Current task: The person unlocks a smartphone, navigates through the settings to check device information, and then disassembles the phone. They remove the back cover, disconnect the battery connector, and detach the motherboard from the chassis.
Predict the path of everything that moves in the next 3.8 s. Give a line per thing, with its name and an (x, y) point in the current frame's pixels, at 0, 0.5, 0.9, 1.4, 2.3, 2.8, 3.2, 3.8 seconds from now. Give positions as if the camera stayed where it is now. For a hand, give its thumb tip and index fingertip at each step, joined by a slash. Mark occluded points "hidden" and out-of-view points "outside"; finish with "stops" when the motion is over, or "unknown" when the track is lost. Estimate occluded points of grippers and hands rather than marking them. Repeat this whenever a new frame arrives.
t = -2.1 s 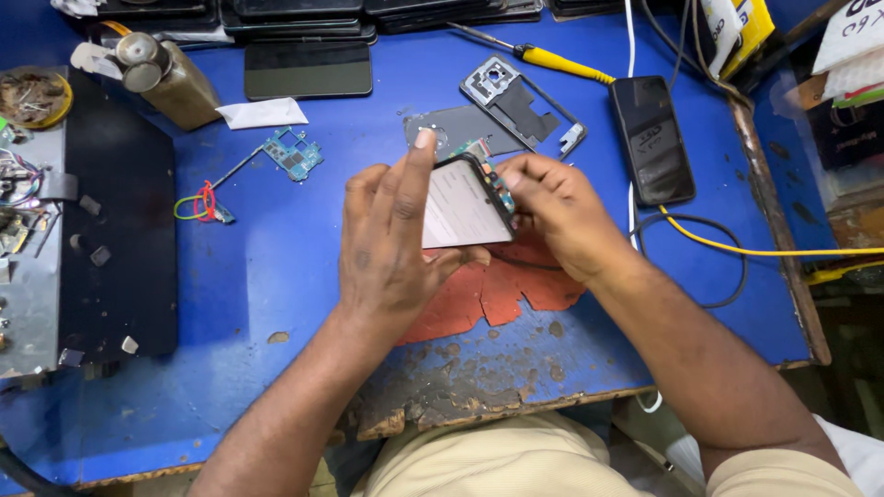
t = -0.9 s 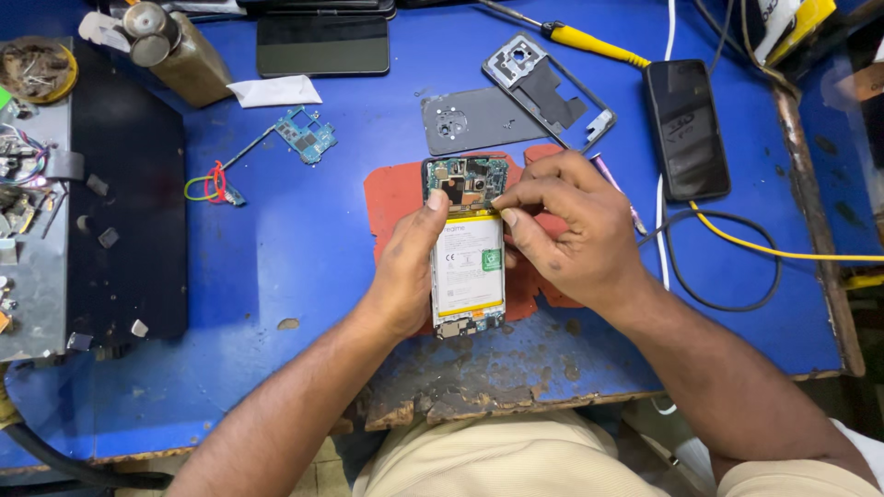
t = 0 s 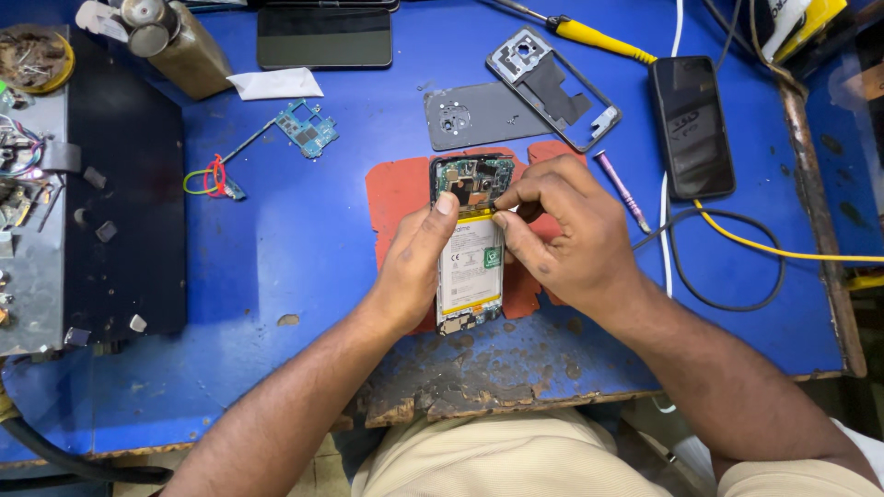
opened smartphone with exposed battery: (470, 246) (469, 250) (467, 248) (468, 245) (493, 242) (494, 242) (494, 240) (490, 236)
left hand: (444, 198)/(494, 217) (454, 206)/(501, 218) (448, 196)/(505, 220) (438, 189)/(510, 197) (492, 281)/(512, 177) (490, 278)/(512, 175) (489, 278)/(509, 174) (487, 271)/(503, 168)
right hand: (502, 217)/(509, 201) (501, 225)/(509, 206) (509, 227)/(517, 211) (540, 184)/(534, 166) (532, 193)/(530, 163) (535, 187)/(557, 156) (534, 186)/(566, 163) (535, 183)/(559, 159)

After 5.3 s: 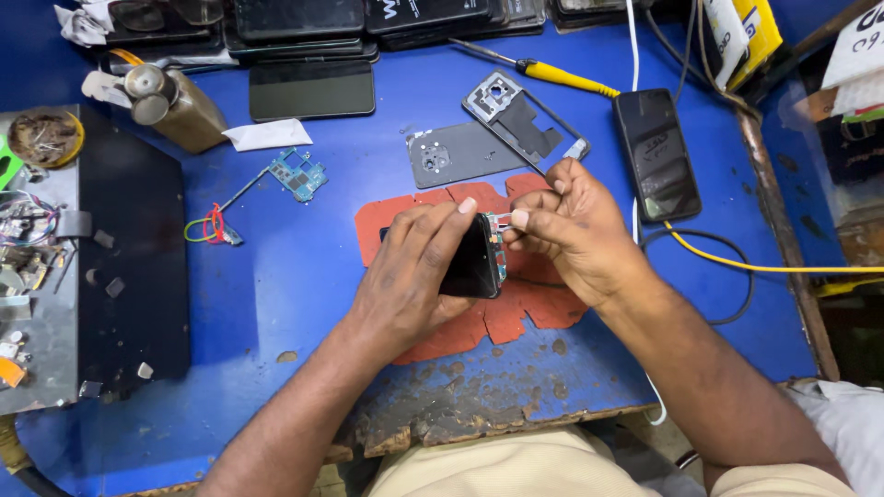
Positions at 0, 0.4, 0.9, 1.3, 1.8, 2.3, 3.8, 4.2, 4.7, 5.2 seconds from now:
opened smartphone with exposed battery: (463, 262) (471, 264) (469, 263) (413, 247) (419, 266) (416, 256) (441, 279) (445, 281) (448, 290) (448, 289)
green phone motherboard: (497, 246) (504, 253) (497, 246) (437, 218) (416, 203) (407, 200) (444, 228) (453, 234) (459, 246) (458, 242)
small SIM card tray: (506, 221) (504, 226) (509, 199) (512, 179) (515, 156) stops
left hand: (470, 294)/(470, 201) (470, 300)/(479, 203) (481, 293)/(470, 201) (421, 256)/(396, 164) (362, 206)/(439, 185) (356, 199)/(431, 190) (441, 233)/(468, 237) (445, 237)/(471, 237) (450, 238)/(477, 239) (443, 233)/(466, 240)
right hand: (521, 214)/(554, 187) (516, 214)/(534, 188) (546, 193)/(541, 183) (514, 169)/(511, 155) (513, 154)/(515, 105) (535, 211)/(569, 118) (480, 240)/(467, 202) (487, 240)/(477, 199) (489, 238)/(483, 230) (492, 238)/(474, 231)

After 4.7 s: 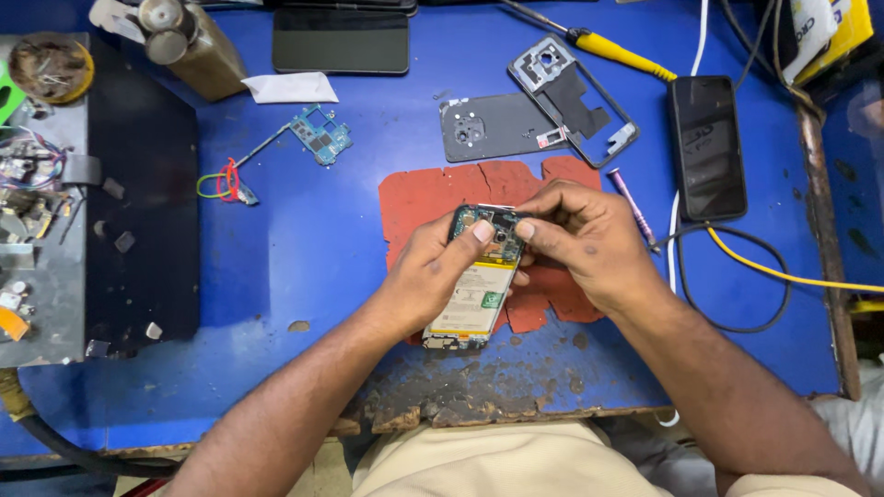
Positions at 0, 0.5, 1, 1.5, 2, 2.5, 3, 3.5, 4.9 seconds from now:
opened smartphone with exposed battery: (474, 279) (475, 278) (475, 276) (462, 256) stops
green phone motherboard: (490, 233) (491, 229) (484, 224) (459, 195) stops
left hand: (485, 225)/(510, 228) (477, 218)/(497, 227) (472, 210)/(500, 220) (445, 189)/(470, 202) (450, 190)/(473, 203) (447, 190)/(470, 203) (449, 188)/(482, 196) (414, 170)/(483, 196) (460, 199)/(474, 209)
right hand: (524, 227)/(518, 218) (528, 229)/(508, 218) (528, 226)/(511, 202) (509, 256)/(488, 209) (507, 255)/(489, 206) (508, 256)/(487, 206) (534, 236)/(510, 190) (519, 256)/(494, 209) (508, 250)/(488, 210)

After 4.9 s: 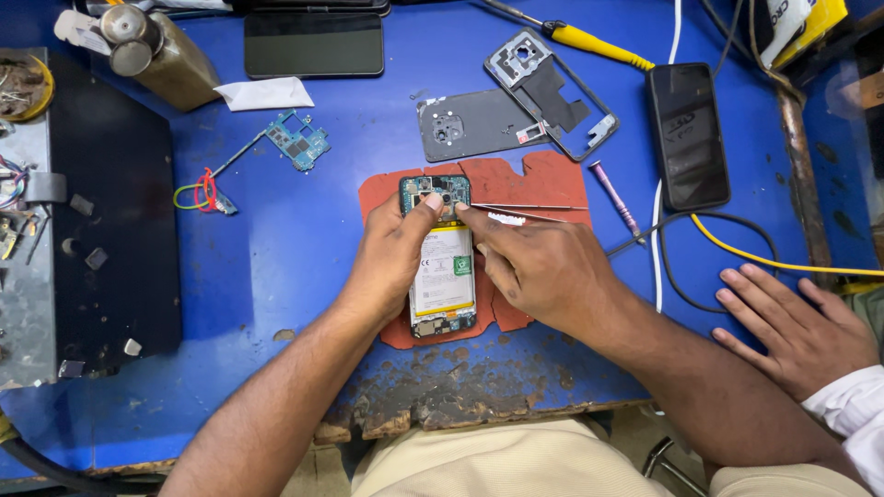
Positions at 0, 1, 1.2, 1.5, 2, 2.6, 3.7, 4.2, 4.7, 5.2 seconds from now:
green phone motherboard: (437, 199) (436, 199) (437, 198) (436, 197) (431, 197) (430, 192) (425, 189) (420, 188) (423, 192) (432, 207)
left hand: (434, 199)/(450, 208) (432, 199)/(450, 208) (433, 200)/(449, 209) (433, 200)/(449, 209) (429, 194)/(449, 200) (425, 193)/(447, 202) (420, 194)/(438, 193) (415, 189)/(441, 188) (420, 192)/(441, 197) (422, 210)/(458, 202)
right hand: (484, 248)/(460, 209) (487, 251)/(458, 215) (488, 249)/(461, 215) (487, 251)/(460, 217) (484, 246)/(457, 210) (496, 238)/(465, 205) (483, 251)/(451, 205) (502, 232)/(470, 194) (480, 260)/(452, 210) (510, 221)/(502, 208)

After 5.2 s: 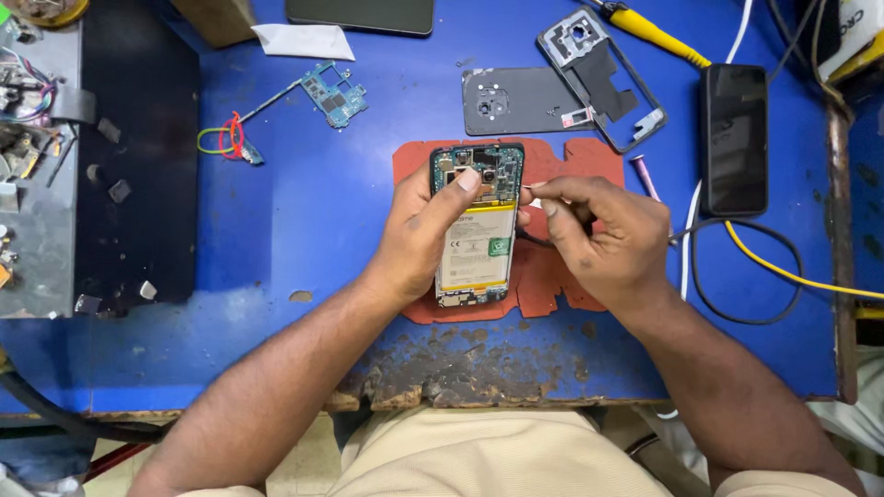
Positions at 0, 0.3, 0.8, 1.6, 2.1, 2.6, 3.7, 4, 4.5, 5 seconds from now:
opened smartphone with exposed battery: (477, 228) (476, 228) (482, 226) (486, 234) (487, 249) (489, 247) (509, 244) (509, 245) (500, 246) (500, 238)
green phone motherboard: (478, 174) (480, 177) (488, 181) (487, 178) (493, 186) (495, 192) (512, 206) (512, 204) (501, 197) (501, 200)
left hand: (470, 176)/(503, 174) (472, 181)/(496, 174) (480, 188)/(503, 176) (474, 174)/(504, 178) (478, 174)/(517, 188) (481, 186)/(507, 177) (507, 217)/(523, 173) (507, 217)/(521, 175) (483, 193)/(515, 169) (491, 207)/(508, 176)
right hand: (552, 201)/(547, 187) (539, 211)/(532, 197) (547, 216)/(526, 198) (555, 216)/(539, 203) (553, 223)/(552, 208) (551, 227)/(554, 210) (542, 229)/(573, 222) (542, 227)/(574, 225) (550, 229)/(568, 215) (534, 237)/(546, 220)

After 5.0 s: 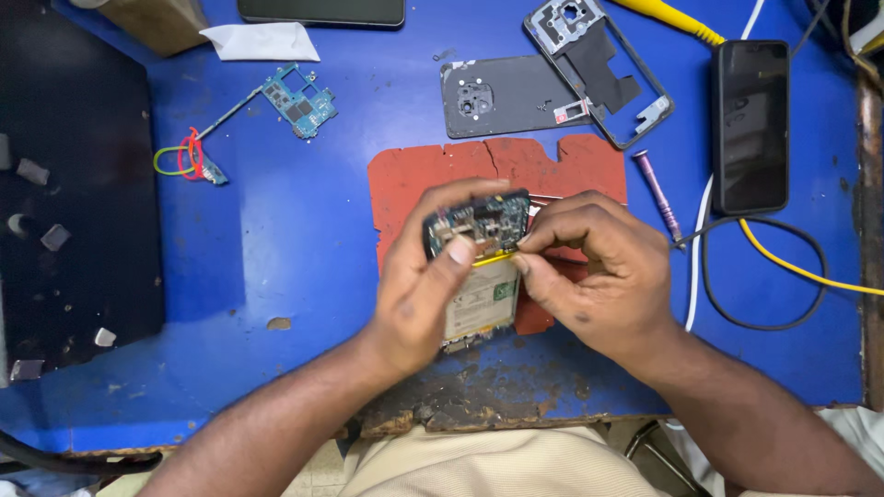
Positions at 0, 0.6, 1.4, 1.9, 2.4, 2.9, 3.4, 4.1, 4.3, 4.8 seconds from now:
opened smartphone with exposed battery: (479, 273) (490, 257) (475, 288) (473, 286) (477, 284) (479, 283) (480, 282) (477, 284) (477, 285) (483, 271)
green phone motherboard: (479, 228) (494, 247) (476, 226) (472, 224) (477, 227) (481, 234) (483, 237) (480, 233) (479, 233) (488, 257)
left hand: (465, 242)/(488, 193) (488, 275)/(498, 213) (494, 260)/(488, 184) (497, 259)/(487, 187) (501, 265)/(491, 194) (504, 269)/(491, 198) (505, 271)/(493, 201) (505, 273)/(492, 200) (503, 272)/(493, 200) (506, 282)/(499, 222)
right hand: (522, 258)/(535, 240) (524, 264)/(539, 247) (517, 278)/(528, 260) (523, 275)/(529, 256) (540, 263)/(543, 243) (532, 263)/(537, 249) (531, 263)/(531, 249) (536, 267)/(536, 253) (537, 267)/(542, 250) (535, 272)/(544, 258)

